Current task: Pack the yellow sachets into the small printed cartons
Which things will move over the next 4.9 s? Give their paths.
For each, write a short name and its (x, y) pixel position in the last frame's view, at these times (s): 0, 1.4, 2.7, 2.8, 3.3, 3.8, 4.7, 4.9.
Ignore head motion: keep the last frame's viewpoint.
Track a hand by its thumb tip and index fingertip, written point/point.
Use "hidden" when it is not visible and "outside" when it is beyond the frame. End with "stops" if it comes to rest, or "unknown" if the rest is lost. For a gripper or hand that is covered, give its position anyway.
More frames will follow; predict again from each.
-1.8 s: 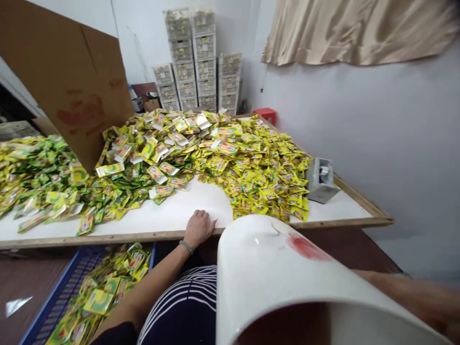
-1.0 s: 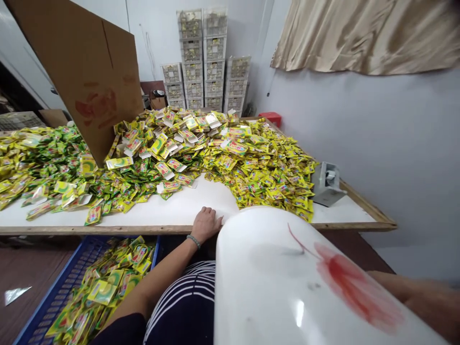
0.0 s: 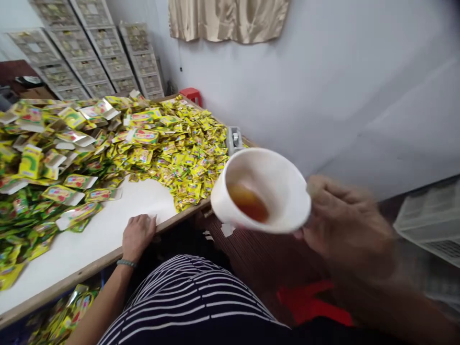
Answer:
white mug with red flower: (260, 192) (267, 164) (267, 164) (267, 164) (267, 164) (267, 164) hidden hidden
small yellow-green printed carton: (80, 217) (80, 217) (108, 215) (108, 213) (108, 219) (94, 213) (111, 222) (108, 220)
yellow sachet: hidden hidden (121, 197) (119, 196) (117, 199) (126, 205) (129, 201) (114, 197)
left hand: (155, 218)/(151, 219) (161, 216)/(151, 205) (104, 218)/(96, 221) (101, 215)/(96, 214) (90, 215)/(93, 210) (84, 209)/(91, 209) (103, 213)/(108, 215) (99, 212)/(105, 214)
right hand: (308, 190)/(306, 214) (234, 169)/(238, 162) (114, 199)/(119, 193) (112, 195)/(117, 191) (100, 219)/(99, 208) (126, 200)/(130, 196) (126, 204)/(132, 198) (110, 197)/(122, 194)

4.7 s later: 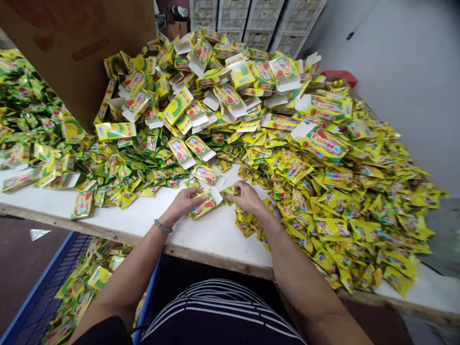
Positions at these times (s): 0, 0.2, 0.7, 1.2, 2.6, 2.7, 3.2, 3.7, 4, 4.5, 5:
small yellow-green printed carton: (205, 204) (203, 201) (196, 203) (189, 200) (202, 204) (202, 207) (203, 204) (202, 203) (202, 203) (200, 205) (197, 197)
yellow sachet: (230, 193) (225, 184) (215, 188) (207, 186) (216, 195) (214, 198) (215, 191) hidden hidden hidden hidden
left hand: (210, 197)/(207, 196) (209, 195)/(206, 194) (206, 192)/(204, 191) (200, 190)/(197, 187) (210, 198)/(207, 194) (212, 203)/(211, 197) (214, 203)/(216, 192) (211, 197)/(211, 186) (212, 197)/(210, 191) (210, 196)/(207, 189) (206, 190)/(201, 181)
right hand: (226, 194)/(234, 191) (225, 183)/(233, 183) (214, 187)/(221, 188) (208, 183)/(213, 183) (219, 191)/(215, 192) (217, 194)/(211, 195) (216, 190)/(219, 184) (220, 185)/(220, 182) (218, 186)/(216, 188) (206, 194)/(204, 197) (210, 190)/(211, 182)

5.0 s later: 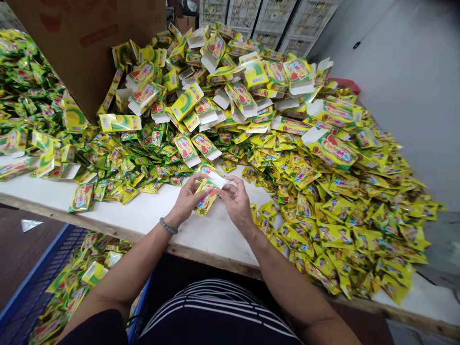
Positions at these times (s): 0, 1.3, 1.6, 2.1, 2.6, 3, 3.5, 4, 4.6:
small yellow-green printed carton: (207, 196) (208, 205) (204, 205) (144, 231) hidden hidden hidden hidden hidden
yellow sachet: hidden hidden hidden hidden (240, 197) (249, 184) (231, 197) (232, 191) (248, 182)
small green sachet: hidden hidden hidden (199, 184) (201, 184) (217, 194) (226, 192) (224, 192) (243, 186)
left hand: (213, 190)/(207, 180) (214, 193)/(209, 186) (211, 192)/(206, 184) (155, 224)/(152, 214) (201, 182)/(193, 179) (219, 190)/(210, 185) (230, 198)/(229, 188) (232, 195)/(226, 178) (211, 176)/(214, 171)
right hand: (217, 190)/(217, 182) (219, 193)/(213, 185) (215, 200)/(209, 185) (233, 192)/(231, 191) (236, 200)/(235, 196) (252, 178)/(248, 180) (232, 190)/(225, 191) (227, 189)/(228, 184) (242, 181)/(245, 181)

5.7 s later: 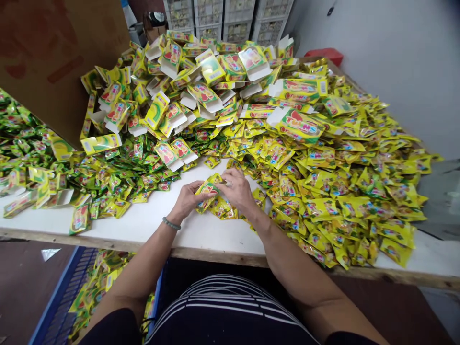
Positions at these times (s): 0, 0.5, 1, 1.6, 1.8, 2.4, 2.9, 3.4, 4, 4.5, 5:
small yellow-green printed carton: (206, 196) (203, 187) (202, 193) (198, 197) (198, 197) (203, 198) (202, 199) (200, 200) (194, 199) hidden hidden
yellow sachet: hidden hidden hidden hidden hidden hidden hidden hidden hidden (216, 206) (221, 189)
left hand: (214, 195)/(212, 186) (209, 186)/(199, 174) (205, 185)/(197, 177) (201, 184)/(192, 177) (201, 184)/(193, 178) (205, 188)/(199, 181) (205, 188)/(199, 180) (203, 187)/(199, 181) (199, 183)/(194, 178) (135, 221)/(134, 215) (172, 179)/(175, 181)
right hand: (216, 181)/(216, 183) (212, 182)/(210, 176) (209, 186)/(207, 174) (208, 189)/(203, 180) (205, 192)/(202, 180) (212, 185)/(207, 182) (209, 186)/(206, 180) (211, 192)/(204, 183) (201, 195)/(197, 181) (217, 214)/(212, 197) (222, 186)/(220, 182)

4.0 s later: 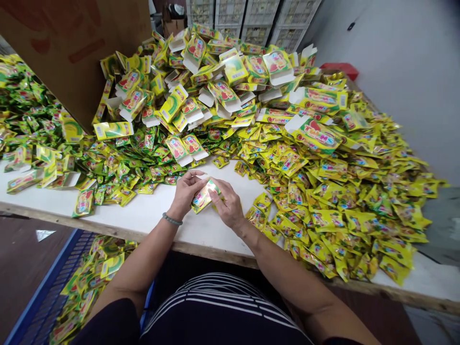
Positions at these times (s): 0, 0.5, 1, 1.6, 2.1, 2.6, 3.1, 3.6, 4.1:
small yellow-green printed carton: (178, 150) (178, 150) (178, 150) (178, 150) (178, 150) (178, 150) (178, 150) (178, 152) (211, 175)
yellow sachet: hidden (222, 205) (229, 189) (226, 187) (222, 187) (219, 191) (220, 194) (227, 183) (246, 171)
small green sachet: hidden hidden (188, 173) (214, 194) (213, 198) (216, 203) (217, 206) (218, 188) (238, 176)
left hand: (211, 180)/(205, 175) (142, 210)/(140, 204) (180, 173)/(183, 175) (218, 186)/(212, 182) (218, 187)/(215, 183) (221, 195)/(218, 182) (217, 200)/(215, 178) (172, 158)/(179, 143) (213, 182)/(207, 180)
right hand: (211, 192)/(207, 178) (222, 213)/(218, 196) (230, 186)/(228, 182) (227, 179)/(228, 174) (222, 183)/(223, 180) (218, 186)/(220, 184) (216, 197)/(214, 194) (222, 183)/(224, 184) (237, 170)/(237, 173)

